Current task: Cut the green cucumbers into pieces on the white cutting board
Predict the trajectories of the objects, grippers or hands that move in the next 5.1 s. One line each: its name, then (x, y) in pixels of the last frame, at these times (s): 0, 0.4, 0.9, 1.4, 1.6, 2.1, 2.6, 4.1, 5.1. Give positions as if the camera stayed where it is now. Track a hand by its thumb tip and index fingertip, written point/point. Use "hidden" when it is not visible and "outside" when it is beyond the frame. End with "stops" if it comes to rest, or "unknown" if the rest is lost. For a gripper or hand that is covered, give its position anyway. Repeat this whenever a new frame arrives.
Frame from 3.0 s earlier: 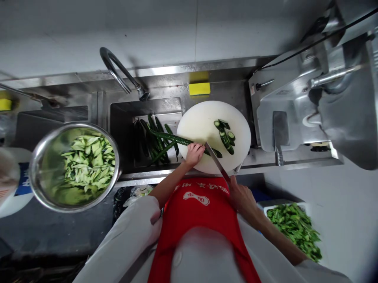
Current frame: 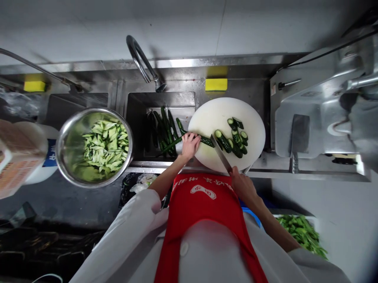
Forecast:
steel cleaver: (222, 155) (210, 147) (221, 156) (208, 149) (212, 151) (202, 151) (217, 141) hidden (213, 156)
long green cucumber: (197, 138) (193, 138) (196, 140) (192, 140) (191, 141) (185, 141) (126, 199) hidden hidden
long green cucumber: (170, 146) (170, 146) (170, 146) (170, 146) (170, 146) (170, 146) (170, 146) (164, 119) hidden
left hand: (200, 140)/(201, 138) (200, 141)/(202, 138) (195, 141)/(195, 139) (192, 141)/(194, 139) (188, 142)/(188, 140) (189, 142)/(187, 141) (134, 191)/(134, 187) (172, 116)/(171, 107) unknown
right hand: (231, 176)/(232, 173) (221, 169)/(220, 162) (231, 176)/(234, 176) (221, 169)/(222, 166) (223, 169)/(224, 169) (215, 167)/(217, 166) (226, 158)/(230, 159) unknown

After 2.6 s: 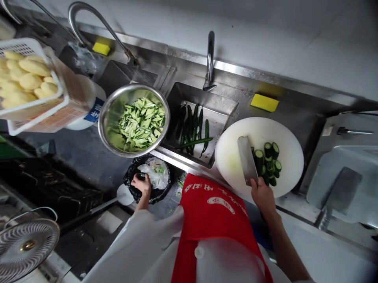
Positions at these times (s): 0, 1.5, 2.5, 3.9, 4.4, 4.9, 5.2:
steel cleaver: (247, 160) hidden (236, 173) (247, 164) (252, 163) (252, 169) (250, 179)
long green cucumber: (194, 143) (201, 118) hidden (206, 152) (220, 153) (225, 151) (223, 149)
left hand: (150, 172)/(150, 169) (211, 117)/(213, 109) unknown

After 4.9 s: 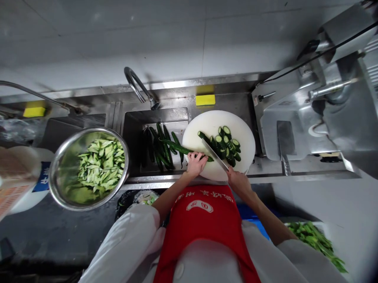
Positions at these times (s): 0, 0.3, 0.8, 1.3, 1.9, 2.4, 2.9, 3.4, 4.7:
steel cleaver: (216, 156) (218, 165) (218, 165) (215, 169) (222, 168) (219, 175) (215, 168) (208, 168) (205, 167)
long green cucumber: (188, 152) (186, 151) (185, 151) (178, 149) (191, 154) (190, 156) (190, 155) (186, 152) (189, 151)
left hand: (206, 160)/(208, 158) (206, 161)/(208, 157) (201, 157)/(200, 154) (200, 158)/(200, 155) (202, 162)/(203, 158) (204, 165)/(206, 162) (197, 161)/(199, 160) (197, 161)/(199, 159) (190, 155)/(192, 154)
right hand: (227, 172)/(228, 172) (232, 183)/(234, 183) (232, 186)/(232, 184) (230, 190)/(229, 186) (232, 184)/(234, 185) (240, 201)/(236, 198) (229, 191)/(229, 187) (224, 191)/(221, 188) (218, 191)/(216, 191)

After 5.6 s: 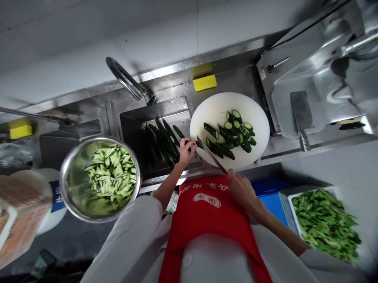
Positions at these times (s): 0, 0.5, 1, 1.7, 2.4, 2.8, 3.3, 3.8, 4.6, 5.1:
steel cleaver: (211, 157) (207, 154) (221, 148) (280, 148) (282, 137) (267, 134) (263, 134) (259, 127) (265, 127) (255, 139)
long green cucumber: (192, 143) (189, 143) (165, 209) hidden hidden hidden hidden hidden hidden hidden
pile of cucumber chunks: (233, 134) (233, 134) (236, 134) (233, 135) (230, 134) (230, 134) (230, 134) (237, 127) (236, 121) (236, 122)
small cucumber scrap: hidden hidden hidden hidden (216, 139) (155, 219) hidden hidden hidden hidden
left hand: (196, 145)/(196, 144) (193, 145)/(195, 143) (167, 214)/(166, 214) (234, 144)/(230, 139) (220, 140)/(217, 139) (161, 208)/(159, 210) (227, 165)/(213, 143) (244, 146)/(236, 124) (256, 138)/(251, 123) (175, 156)/(172, 158)
right hand: (231, 178)/(230, 178) (222, 171)/(223, 170) (234, 169)/(237, 170) (283, 174)/(282, 174) (287, 160)/(286, 162) (277, 152)/(278, 154) (270, 155)/(272, 155) (267, 149)/(267, 148) (274, 147)/(275, 147) (268, 164)/(270, 165)

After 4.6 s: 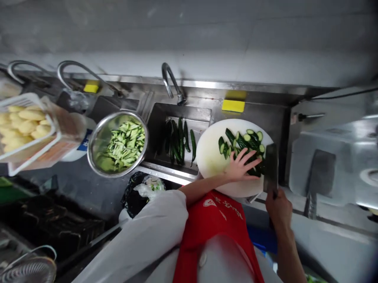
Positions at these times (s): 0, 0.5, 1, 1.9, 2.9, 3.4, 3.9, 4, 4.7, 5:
steel cleaver: (270, 168) (252, 174) (216, 173) (219, 178) (260, 186) (231, 172) (228, 171) (227, 172) (234, 178) (234, 179)
long green cucumber: hidden (174, 150) (176, 150) (183, 152) (219, 149) (124, 204) (121, 207) (145, 184) (208, 157) (209, 156)
left hand: (254, 173)/(255, 157) (178, 155)/(176, 155) unknown
right hand: (271, 191)/(272, 193) (252, 203)/(256, 206) (219, 195)/(220, 199) (230, 203)/(231, 206) (259, 215)/(261, 221) (240, 195)/(243, 197) (240, 192)/(244, 193) (237, 192)/(241, 194) (244, 202)/(247, 204) (246, 205)/(247, 205)

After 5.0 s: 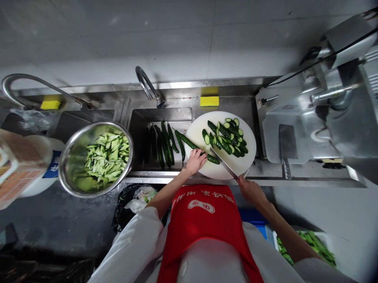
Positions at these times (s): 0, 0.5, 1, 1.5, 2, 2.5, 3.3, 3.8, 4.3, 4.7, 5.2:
steel cleaver: (224, 164) (223, 171) (217, 168) (211, 164) (219, 170) (215, 166) (208, 162) (202, 160) (208, 156) (199, 156) (202, 155)
long green cucumber: (198, 149) (194, 148) (192, 146) (189, 144) (198, 150) (197, 150) (193, 147) (191, 146) (192, 145) (188, 143) (164, 169)
left hand: (206, 159)/(207, 155) (208, 161)/(210, 158) (201, 157)/(204, 155) (197, 154)/(199, 151) (207, 161)/(208, 157) (200, 155)/(202, 154) (195, 150)/(197, 150) (193, 149)/(196, 148) (190, 146)/(192, 146) (190, 147)/(192, 147) (162, 171)/(163, 172)
right hand: (239, 183)/(240, 183) (239, 196)/(237, 195) (231, 194)/(229, 193) (222, 185)/(221, 183) (232, 197)/(231, 197) (224, 189)/(224, 189) (216, 185)/(216, 184) (210, 183)/(210, 182) (215, 178)/(216, 178) (209, 175)/(209, 173) (210, 170)/(213, 173)

